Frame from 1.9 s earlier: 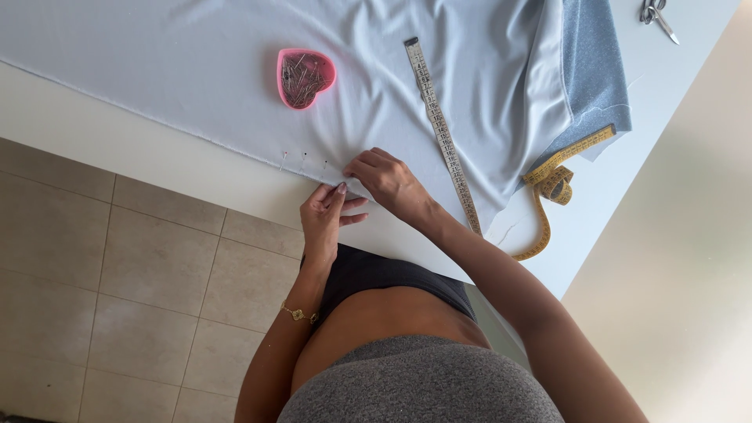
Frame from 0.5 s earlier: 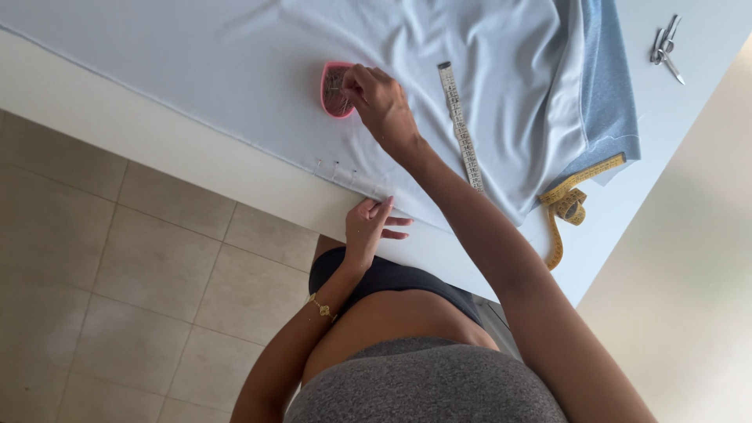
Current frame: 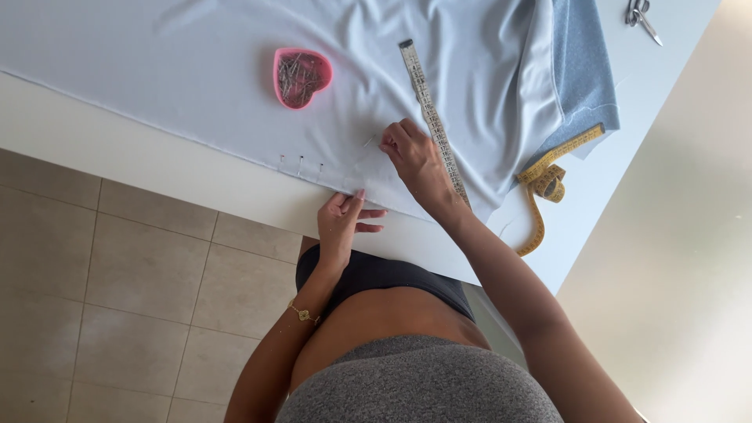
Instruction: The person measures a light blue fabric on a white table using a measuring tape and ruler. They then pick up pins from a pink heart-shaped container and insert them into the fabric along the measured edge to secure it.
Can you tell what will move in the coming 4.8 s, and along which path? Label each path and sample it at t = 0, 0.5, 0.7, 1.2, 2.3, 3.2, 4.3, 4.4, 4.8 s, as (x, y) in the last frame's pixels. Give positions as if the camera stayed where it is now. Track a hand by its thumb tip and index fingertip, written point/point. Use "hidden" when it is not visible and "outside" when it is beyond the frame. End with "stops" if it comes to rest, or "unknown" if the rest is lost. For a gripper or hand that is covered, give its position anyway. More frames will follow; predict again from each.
straight sewing pin: (378, 145) (377, 150) (389, 150) (369, 188) (372, 188) (370, 186) hidden hidden hidden
right hand: (382, 146)/(387, 145) (380, 148)/(387, 146) (388, 150)/(391, 149) (373, 185)/(371, 186) (377, 179)/(377, 183) (376, 184)/(377, 186) (379, 132)/(378, 128) (371, 141)/(371, 133) (373, 141)/(378, 136)

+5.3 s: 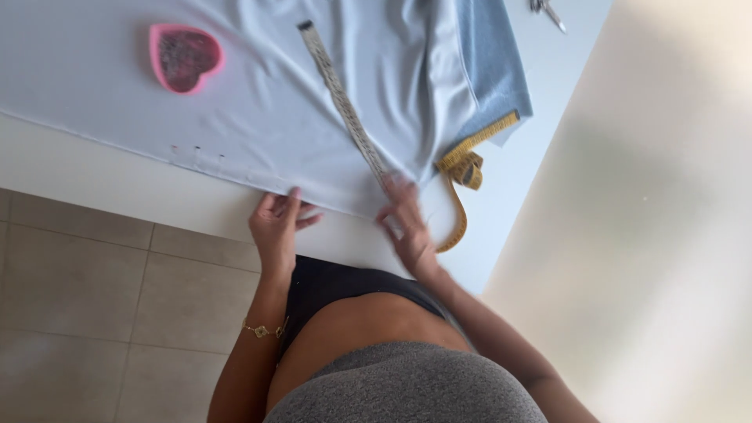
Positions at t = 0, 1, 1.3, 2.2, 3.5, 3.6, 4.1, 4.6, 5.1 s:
yellow and white measuring tape: (458, 206) (479, 171) (472, 168) stops
left hand: (297, 193)/(294, 188) (311, 208)/(313, 199) (328, 209)/(328, 199) (336, 208)/(340, 207) (319, 199)/(327, 204) (320, 200)/(327, 205) stops
right hand: (378, 212)/(383, 194) (436, 192)/(437, 190) (412, 236)/(411, 235) (395, 216)/(394, 219) (395, 234)/(395, 234) (395, 234)/(396, 234) (340, 204)/(343, 183) (329, 191)/(330, 190) (329, 191)/(332, 190)

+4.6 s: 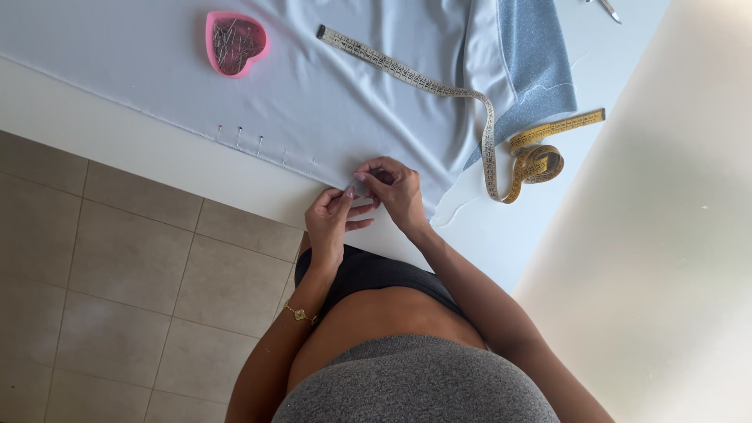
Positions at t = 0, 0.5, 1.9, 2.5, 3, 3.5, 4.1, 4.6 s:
light blue fabric: (291, 82) (290, 83) (285, 54) (302, 77) (294, 81) stops
straight sewing pin: hidden hidden (240, 39) (358, 179) stops
right hand: (359, 176)/(360, 175) (359, 176)/(361, 176) (251, 39)/(245, 36) (359, 177)/(360, 174) (363, 185)/(365, 181) (363, 175)/(363, 175) stops

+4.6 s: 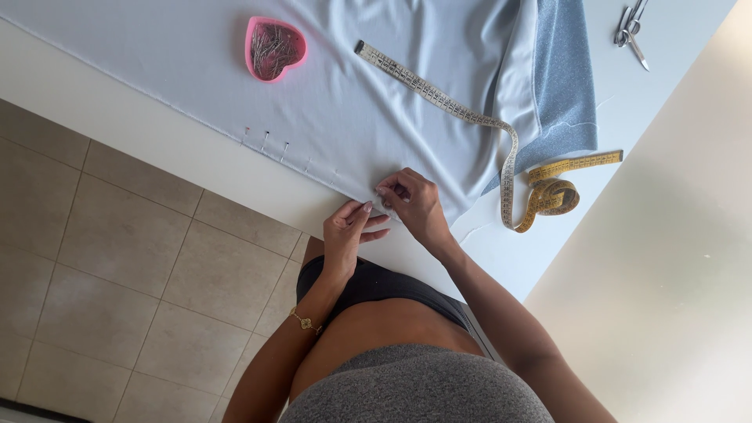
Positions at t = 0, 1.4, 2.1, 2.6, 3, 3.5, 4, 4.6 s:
light blue fabric: (323, 92) (318, 83) (330, 77) (328, 85) (328, 86) (324, 91) stops
straight sewing pin: hidden hidden (282, 50) (354, 117) (376, 137) (405, 184) (408, 208) (402, 212)
left hand: (371, 205)/(375, 201) (375, 200)/(378, 211) (378, 203)/(381, 200) (377, 200)/(379, 200) (378, 200)/(378, 199) (397, 212)/(394, 211) (401, 213)/(397, 216) (403, 215)/(399, 217)
right hand: (380, 191)/(381, 192) (289, 47)/(282, 40) (288, 56)/(280, 43) (360, 120)/(357, 114) (380, 139)/(378, 127) (407, 183)/(403, 176) (415, 205)/(411, 207) (408, 206)/(405, 210)

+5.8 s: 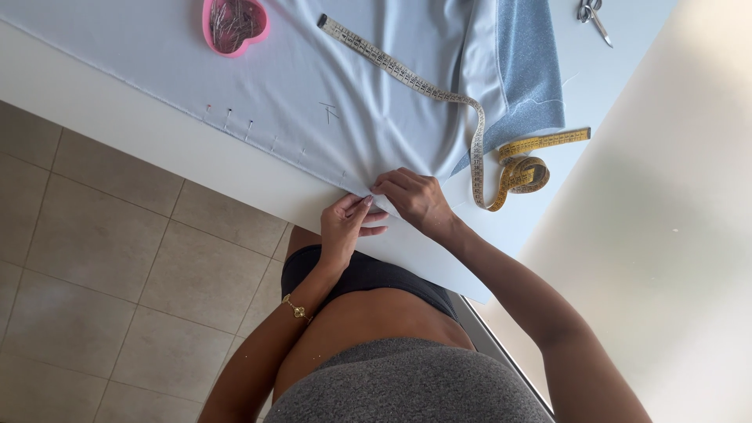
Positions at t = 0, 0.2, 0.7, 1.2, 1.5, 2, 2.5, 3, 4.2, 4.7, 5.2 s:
straight sewing pin: (328, 115) (328, 115) (334, 114) (362, 126) (396, 170) (394, 199) (394, 204) (394, 201) hidden hidden hidden
straight sewing pin: (327, 105) (327, 105) (327, 105) (327, 105) (327, 105) (327, 105) (327, 105) (327, 105) (327, 105) (325, 107) (403, 183)
left hand: (370, 199)/(375, 196) (370, 201)/(374, 199) (377, 203)/(378, 199) (381, 203)/(380, 200) (385, 204)/(386, 205) (392, 207)/(388, 207) (392, 208)/(389, 209) (391, 210)/(387, 206) (390, 212)/(389, 207) (397, 211)/(394, 218) (402, 212)/(397, 211)
right hand: (377, 186)/(379, 192) (395, 174)/(394, 174) (335, 116)/(343, 112) (363, 126)/(364, 124) (399, 170)/(398, 166) (405, 199)/(399, 200) (402, 199)/(403, 205) (402, 197)/(400, 199) (414, 182)/(415, 186) (330, 107)/(337, 106) (403, 180)/(402, 178)

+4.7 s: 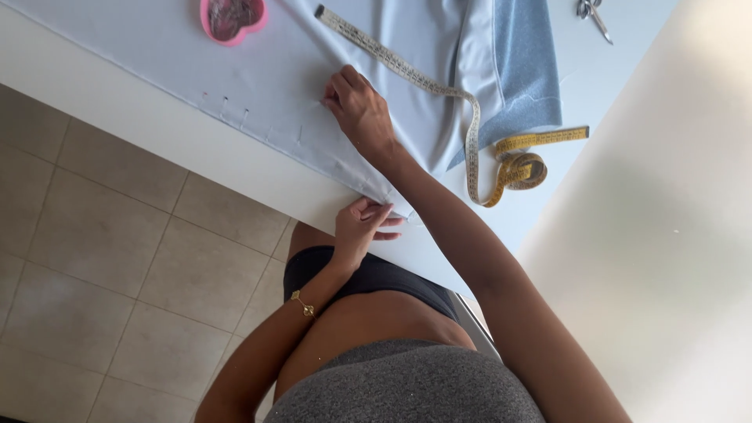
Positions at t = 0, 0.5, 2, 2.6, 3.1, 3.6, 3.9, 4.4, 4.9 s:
straight sewing pin: (323, 100) (399, 177) (406, 201) (403, 200) (405, 204) stops
right hand: (329, 101)/(335, 99) (400, 174)/(399, 172) (410, 200)/(410, 199) (406, 201)/(405, 201) (408, 203)/(403, 201) stops

